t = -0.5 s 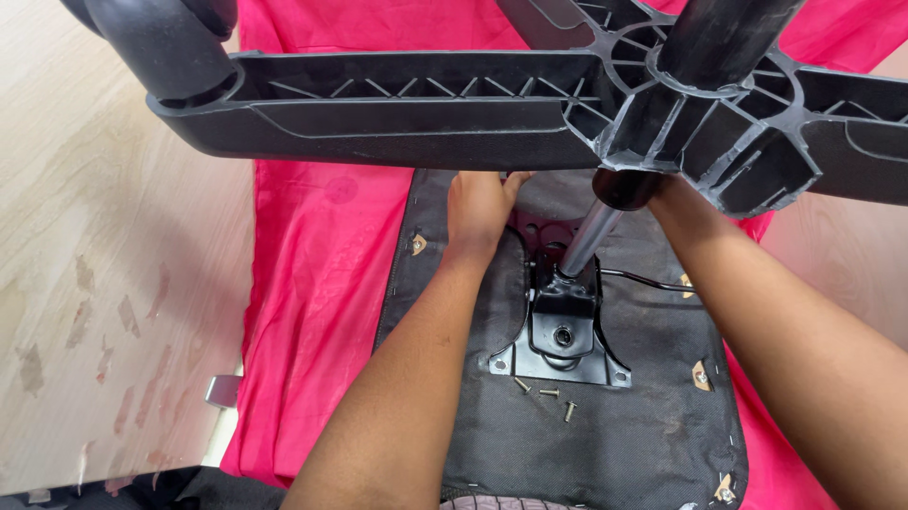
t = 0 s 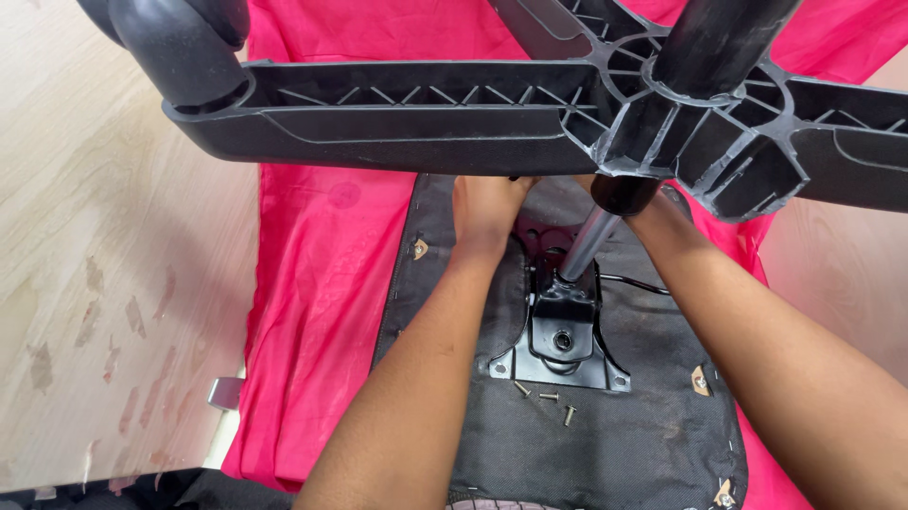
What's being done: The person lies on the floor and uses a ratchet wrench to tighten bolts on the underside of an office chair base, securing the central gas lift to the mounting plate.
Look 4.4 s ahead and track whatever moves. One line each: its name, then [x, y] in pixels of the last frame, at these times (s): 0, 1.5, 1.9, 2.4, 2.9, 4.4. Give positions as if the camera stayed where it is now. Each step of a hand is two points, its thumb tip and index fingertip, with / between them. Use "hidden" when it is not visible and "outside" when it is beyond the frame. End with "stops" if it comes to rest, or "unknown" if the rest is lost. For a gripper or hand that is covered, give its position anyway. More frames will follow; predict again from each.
left hand: [541, 175]/[520, 158] [557, 163]/[539, 139] [533, 177]/[525, 158] [533, 174]/[523, 157] [541, 175]/[531, 156] [534, 190]/[514, 185]
right hand: [580, 151]/[580, 140] [594, 158]/[593, 147] [589, 158]/[588, 147] [588, 171]/[585, 160] [598, 175]/[595, 171] [629, 221]/[597, 249]

